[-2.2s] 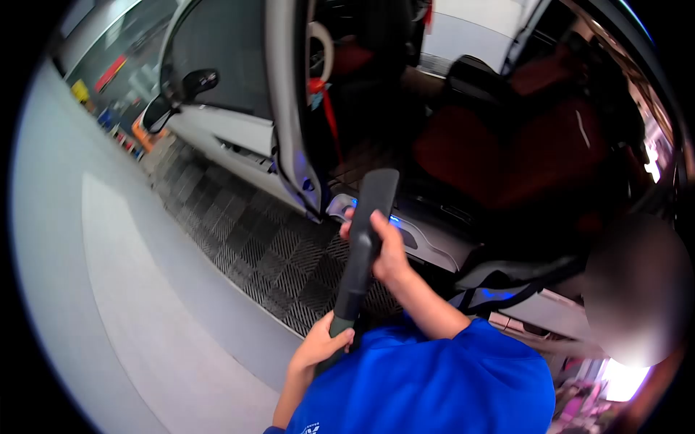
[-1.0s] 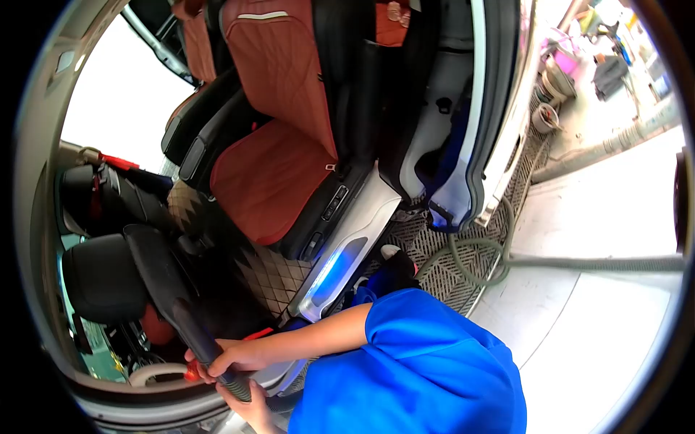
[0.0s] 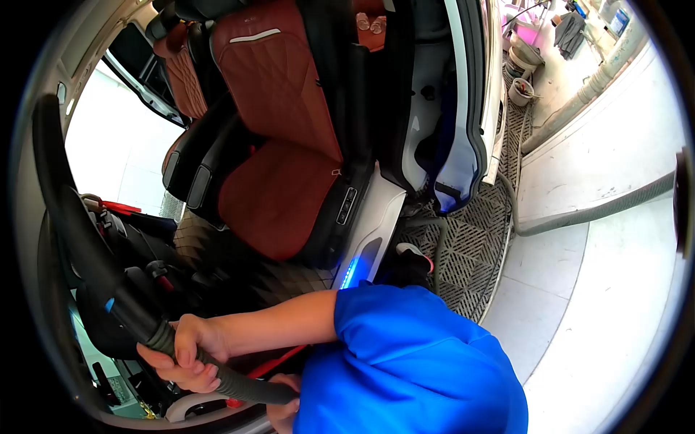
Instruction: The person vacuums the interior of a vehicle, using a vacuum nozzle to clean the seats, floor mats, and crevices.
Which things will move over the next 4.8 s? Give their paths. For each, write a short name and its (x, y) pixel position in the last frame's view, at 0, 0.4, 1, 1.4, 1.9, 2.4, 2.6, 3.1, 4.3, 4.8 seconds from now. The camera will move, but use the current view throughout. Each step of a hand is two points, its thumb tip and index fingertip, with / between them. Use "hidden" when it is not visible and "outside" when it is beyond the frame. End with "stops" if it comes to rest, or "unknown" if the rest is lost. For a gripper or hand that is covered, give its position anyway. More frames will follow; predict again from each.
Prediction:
black vacuum nozzle with green hose: (87, 247) (179, 299) (281, 265) (299, 210) (302, 167) (274, 162) (271, 161) (260, 170) (275, 237) (283, 272)
left hand: (297, 393)/(291, 387) (286, 419)/(276, 422) (325, 320)/(293, 304) (290, 210)/(270, 203) (308, 194)/(298, 177) (268, 175)/(262, 169) (296, 175)/(278, 166) (283, 185)/(268, 180) (277, 264)/(269, 254) (303, 298)/(286, 292)
right hand: (191, 360)/(173, 365) (204, 366)/(189, 358) (284, 256)/(288, 250) (299, 181)/(306, 174) (310, 206)/(310, 197) (320, 213)/(312, 200) (323, 215)/(318, 203) (321, 213)/(314, 201) (320, 212)/(315, 202) (311, 236)/(294, 215)

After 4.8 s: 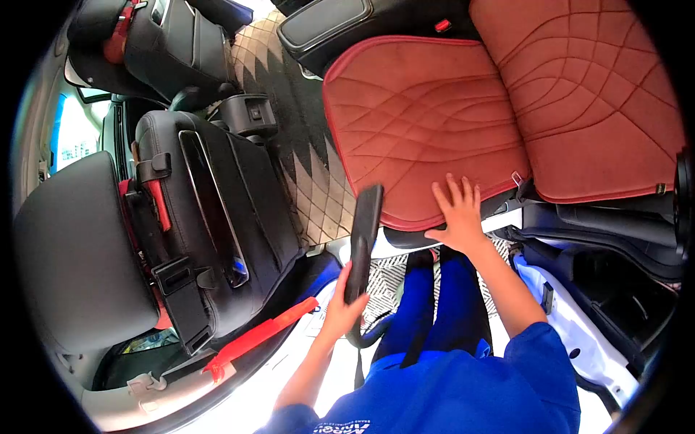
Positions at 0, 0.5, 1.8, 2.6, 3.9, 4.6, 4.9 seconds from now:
black vacuum nozzle with green hose: (363, 241) (362, 161) (457, 140) (500, 186) (467, 50) (436, 41) (467, 58)
left hand: (365, 306)/(347, 270) (381, 232)/(358, 197) (435, 158)/(412, 111) (460, 206)/(473, 159) (478, 72)/(456, 44) (435, 30)/(428, 42) (475, 84)/(449, 68)
right hand: (431, 224)/(437, 180) (448, 231)/(446, 216) (422, 242)/(435, 210) stops

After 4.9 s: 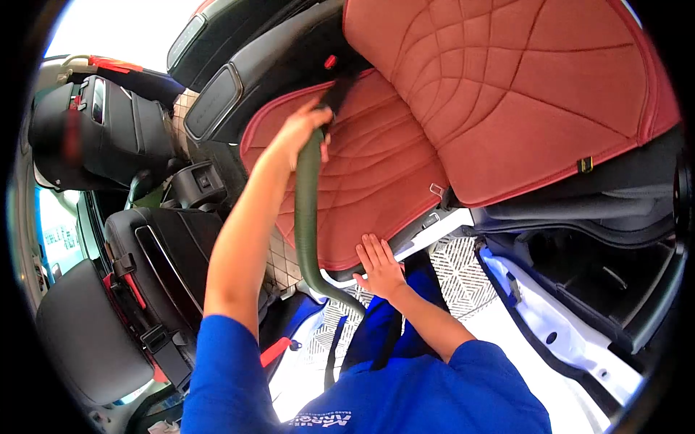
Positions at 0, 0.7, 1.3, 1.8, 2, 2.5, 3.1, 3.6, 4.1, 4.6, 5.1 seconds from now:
black vacuum nozzle with green hose: (335, 99) (346, 240) (318, 306) (326, 276) (269, 167) (302, 284) (288, 293) (329, 295) (315, 295) (331, 311) (294, 298)
left hand: (340, 127)/(326, 112) (365, 299)/(349, 262) (313, 338)/(301, 300) (322, 312)/(315, 270) (286, 198)/(271, 173) (317, 333)/(297, 309) (299, 302)/(284, 300) (339, 314)/(322, 308) (330, 299)/(318, 301) (350, 318)/(335, 323) (295, 295)/(295, 297)
right hand: (355, 271)/(360, 240) (360, 268)/(361, 238) (359, 270)/(360, 240) (364, 271)/(362, 242) (357, 270)/(360, 239) (332, 230)/(333, 219) (309, 209)/(313, 186) (305, 212)/(308, 190) (317, 261)/(296, 243) (311, 270)/(299, 250) (314, 267)/(302, 251)

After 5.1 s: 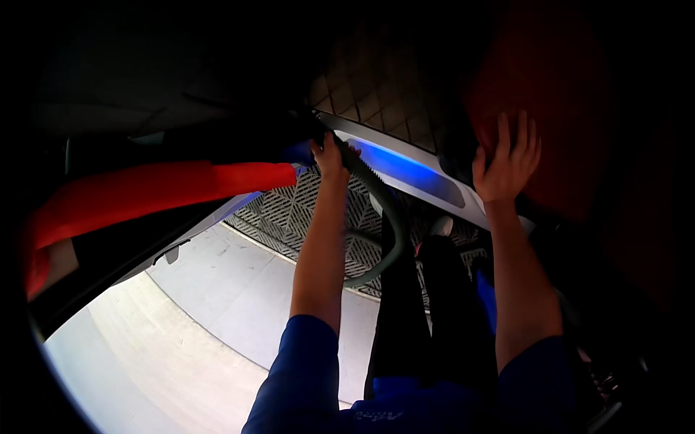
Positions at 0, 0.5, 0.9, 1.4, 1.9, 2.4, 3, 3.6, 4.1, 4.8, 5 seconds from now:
black vacuum nozzle with green hose: (317, 128) (324, 152) (381, 171) (395, 205) (342, 170) (362, 173) (382, 205) (413, 219) (440, 214) (452, 201) (491, 218)
left hand: (329, 126)/(315, 128) (336, 164)/(318, 156) (406, 209)/(381, 188) (386, 239)/(370, 219) (348, 186)/(335, 178) (379, 200)/(359, 185) (385, 235)/(370, 216) (411, 258)/(405, 232) (442, 252)/(437, 226) (436, 236)/(443, 209) (474, 245)/(490, 224)
right hand: (481, 137)/(500, 106) (480, 139)/(498, 108) (481, 138)/(497, 108) (479, 139)/(492, 111) (476, 140)/(490, 110) (475, 141)/(487, 112) (476, 140)/(490, 113) (482, 144)/(494, 117) (482, 144)/(494, 122) (506, 174)/(506, 136) (506, 174)/(507, 136)

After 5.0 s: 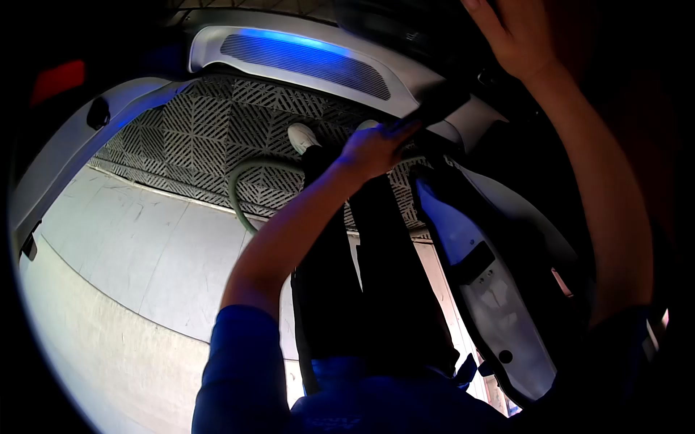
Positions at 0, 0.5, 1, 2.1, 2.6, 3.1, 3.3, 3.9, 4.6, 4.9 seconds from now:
black vacuum nozzle with green hose: (429, 110) (459, 129) (424, 140) (226, 122) (207, 95) (226, 111) (266, 115) (242, 128) (223, 121) (234, 124)
left hand: (406, 150)/(427, 118) (417, 164)/(444, 139) (402, 164)/(422, 143) (235, 162)/(213, 147) (216, 104)/(201, 95) (250, 130)/(230, 104) (296, 154)/(281, 125) (247, 150)/(230, 133) (226, 135)/(208, 122) (253, 150)/(236, 133)

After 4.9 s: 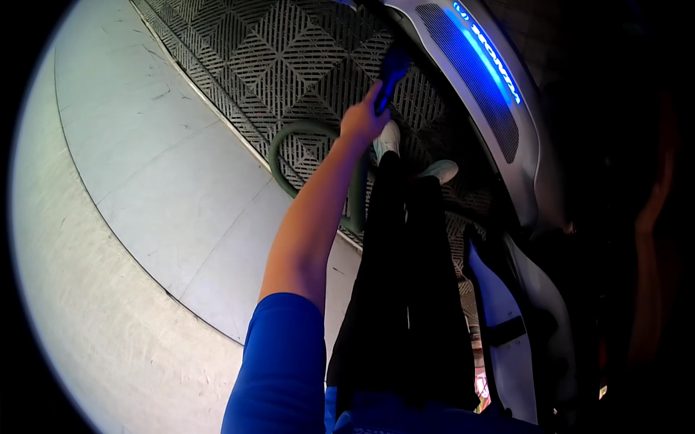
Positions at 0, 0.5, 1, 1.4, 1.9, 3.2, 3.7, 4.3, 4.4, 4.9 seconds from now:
black vacuum nozzle with green hose: (390, 78) (435, 146) (453, 152) (488, 181) (496, 0) outside outside outside (547, 7) outside
left hand: (391, 119)/(382, 87) (421, 172)/(421, 139) (446, 183)/(463, 157) (472, 209)/(492, 190) (487, 7)/outside (514, 50)/(516, 15) outside outside (546, 64)/(544, 22) outside
right hand: (655, 178)/(667, 145) (661, 158)/(667, 143) (647, 169)/(657, 127) (654, 176)/(665, 146) unknown

